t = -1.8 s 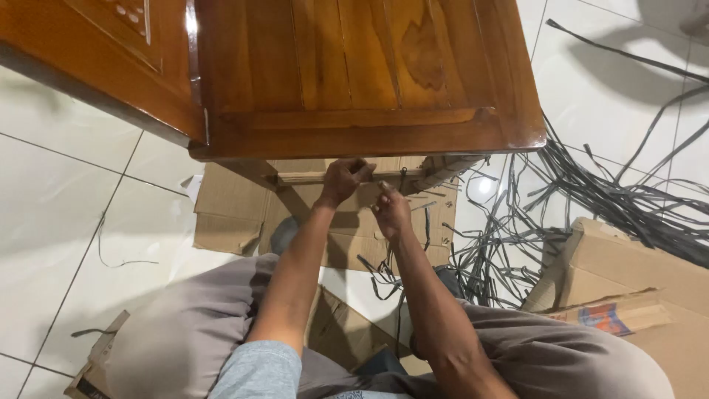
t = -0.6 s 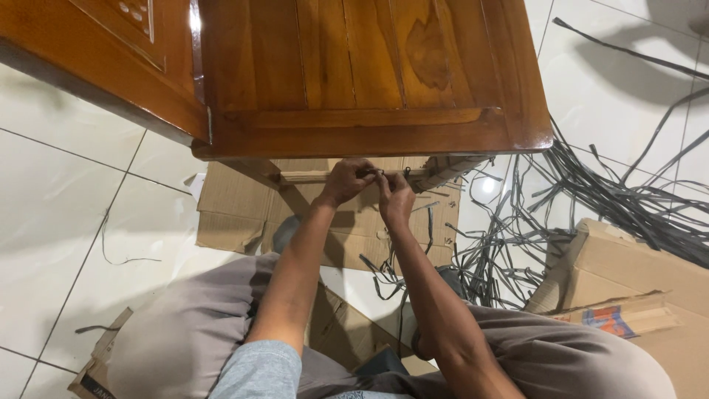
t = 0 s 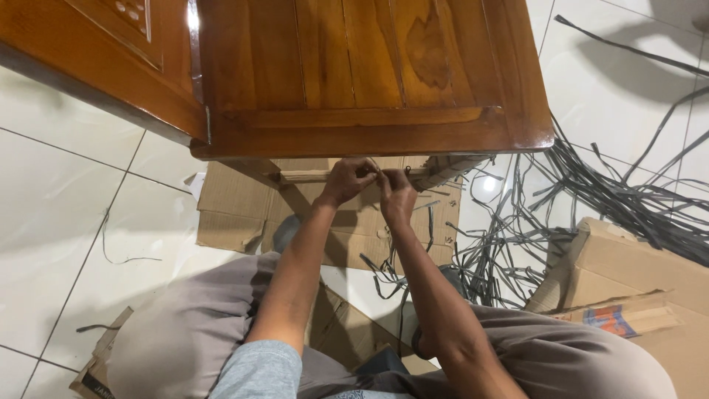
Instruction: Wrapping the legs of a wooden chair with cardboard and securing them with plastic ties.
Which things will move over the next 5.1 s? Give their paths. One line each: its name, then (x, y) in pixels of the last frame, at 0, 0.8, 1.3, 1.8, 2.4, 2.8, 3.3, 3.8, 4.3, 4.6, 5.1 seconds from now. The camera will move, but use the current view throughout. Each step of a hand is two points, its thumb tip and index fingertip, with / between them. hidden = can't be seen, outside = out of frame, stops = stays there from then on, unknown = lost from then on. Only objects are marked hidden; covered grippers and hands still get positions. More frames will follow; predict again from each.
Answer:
black plastic tie: (377, 171) (378, 171) (382, 172) (377, 177) (371, 170) (372, 177) (370, 179) (370, 184) (375, 167) stops
left hand: (375, 178)/(377, 173) (375, 177)/(377, 171) (374, 175)/(378, 170) (379, 175)/(377, 173) (374, 167)/(372, 168) (368, 165)/(368, 166) (363, 162)/(363, 164) (378, 166)/(367, 155) (378, 168)/(373, 146) (388, 173)/(374, 148) (387, 179)/(372, 151)
right hand: (379, 176)/(380, 175) (380, 177)/(379, 175) (380, 181)/(376, 177) (382, 180)/(381, 176) (375, 180)/(376, 174) (373, 188)/(373, 190) (374, 195)/(370, 201) (371, 210)/(368, 216) (403, 224)/(403, 224) (427, 228)/(438, 225) (387, 242)/(385, 230)

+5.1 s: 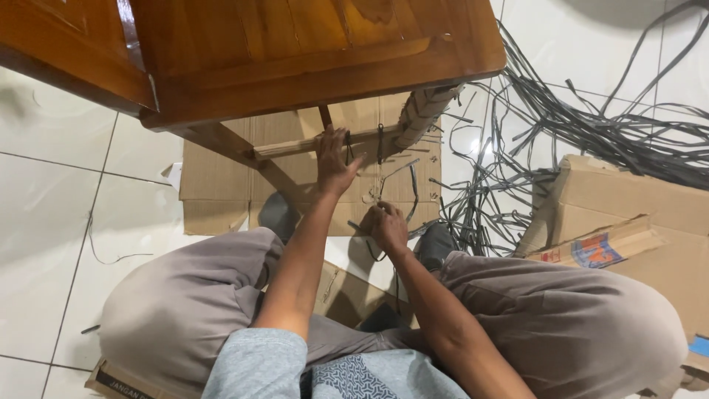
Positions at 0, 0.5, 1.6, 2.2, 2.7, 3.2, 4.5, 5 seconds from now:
varnished wooden chair: (310, 33) (310, 33) (310, 33) (302, 30) (307, 14) (314, 1) (308, 17) (310, 15)
black plastic tie: (378, 206) (374, 183) (372, 176) hidden hidden hidden (342, 162) (337, 173)
left hand: (366, 158)/(348, 131) (372, 176)/(368, 176) (377, 170)/(378, 173) (327, 140)/(310, 124) (317, 137)/(309, 128) (329, 131)/(317, 131) (333, 141)/(331, 141) (335, 134)/(332, 134)
right hand: (374, 222)/(371, 210) (375, 186)/(381, 179) (367, 184)/(365, 176) (431, 109)/(454, 95) (430, 92)/(454, 70) (443, 62)/(457, 43) (354, 181)/(353, 187) (348, 190)/(347, 191)

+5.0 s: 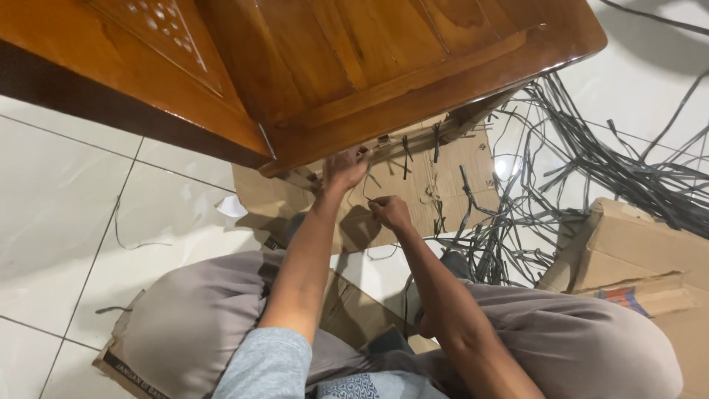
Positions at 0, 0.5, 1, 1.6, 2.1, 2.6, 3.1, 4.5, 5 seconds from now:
black plastic tie: (364, 188) (370, 185) (376, 169) (375, 177) (380, 170) (371, 182) (369, 186) (366, 179) (369, 180)
left hand: (368, 152)/(364, 150) (370, 149)/(369, 146) (368, 149)/(365, 147) (357, 146)/(363, 150) (345, 147)/(362, 147) (375, 163)/(364, 153) (355, 176)/(372, 170) (350, 164)/(351, 168) (338, 158)/(349, 153)
right hand: (373, 205)/(370, 205) (378, 203)/(375, 201) (387, 176)/(383, 172) (377, 177)/(372, 177) (384, 172)/(380, 177) (379, 157)/(379, 163) (373, 162)/(382, 168) (369, 181)/(380, 160) (373, 178)/(373, 183)

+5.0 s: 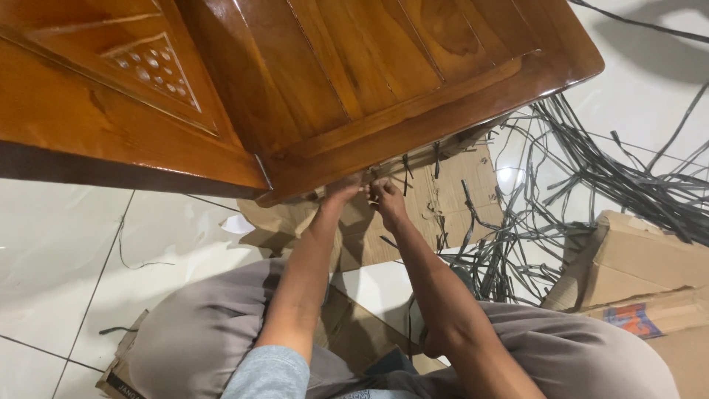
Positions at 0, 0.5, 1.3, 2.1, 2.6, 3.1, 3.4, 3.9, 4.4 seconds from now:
left hand: (337, 162)/(348, 158) (355, 158)/(359, 157) (380, 179)/(381, 174) (381, 184)/(376, 179) (382, 185)/(365, 175) (386, 181)/(360, 162) (381, 180)/(366, 160) (356, 182)/(375, 165) (370, 182)/(375, 165)
right hand: (373, 183)/(372, 187) (382, 191)/(379, 194) (375, 194)/(375, 194) (379, 185)/(388, 183) (379, 187)/(379, 188) (386, 180)/(384, 183) (387, 179)/(385, 181) (383, 187)/(385, 191) (382, 189)/(383, 193)

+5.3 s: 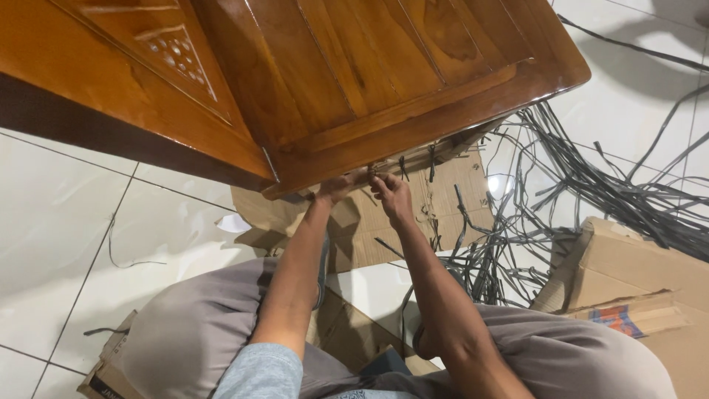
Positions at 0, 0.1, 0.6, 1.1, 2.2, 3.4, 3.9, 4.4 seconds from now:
black plastic tie: (371, 174) (370, 174) (368, 173) (369, 174) (370, 176) (366, 190) (364, 196) (364, 196)
left hand: (373, 176)/(364, 161) (372, 174)/(360, 155) (365, 176)/(359, 159) (377, 178)/(361, 163) (363, 161)/(356, 159) (358, 159)/(350, 165) (353, 195)/(342, 183) (266, 231)/(238, 226)
right hand: (374, 178)/(372, 179) (376, 177)/(373, 177) (379, 177)/(385, 174) (378, 179)/(375, 176) (376, 181)/(375, 183) (374, 227)/(374, 226) (370, 242)/(373, 239) (353, 259)/(355, 257)

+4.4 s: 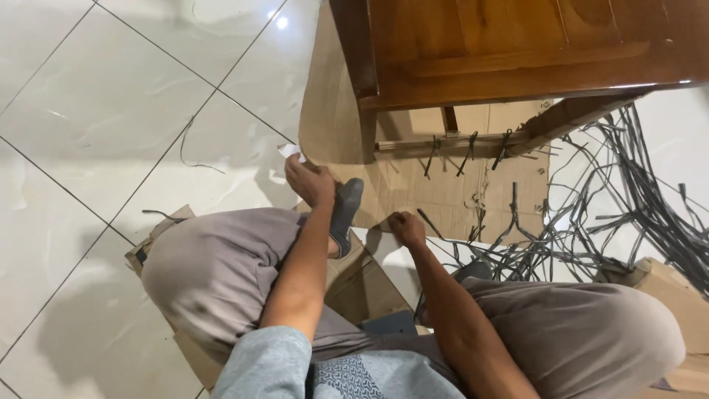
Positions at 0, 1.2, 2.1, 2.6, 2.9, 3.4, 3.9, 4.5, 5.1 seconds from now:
black plastic tie: (430, 224) (430, 224) (430, 224) (422, 215) (428, 219) (439, 215) (445, 223) (445, 197) (409, 184)
printed cardboard piece: (177, 321) (190, 359) (189, 356) (200, 278) stops
left hand: (321, 168)/(299, 154) (320, 182)/(307, 190) (335, 199)/(319, 187) (400, 197)/(403, 193) (422, 211)/(427, 209) (436, 213)/(446, 211) (437, 215)/(443, 216) (433, 173)/(438, 167) (397, 146)/(398, 142)
right hand: (391, 220)/(391, 220) (385, 221)/(387, 216) (383, 223)/(386, 220) (429, 225)/(430, 225) (433, 233)/(430, 226) (442, 226)/(444, 215) (457, 232)/(472, 226) (457, 215)/(454, 218) (417, 198)/(412, 196)

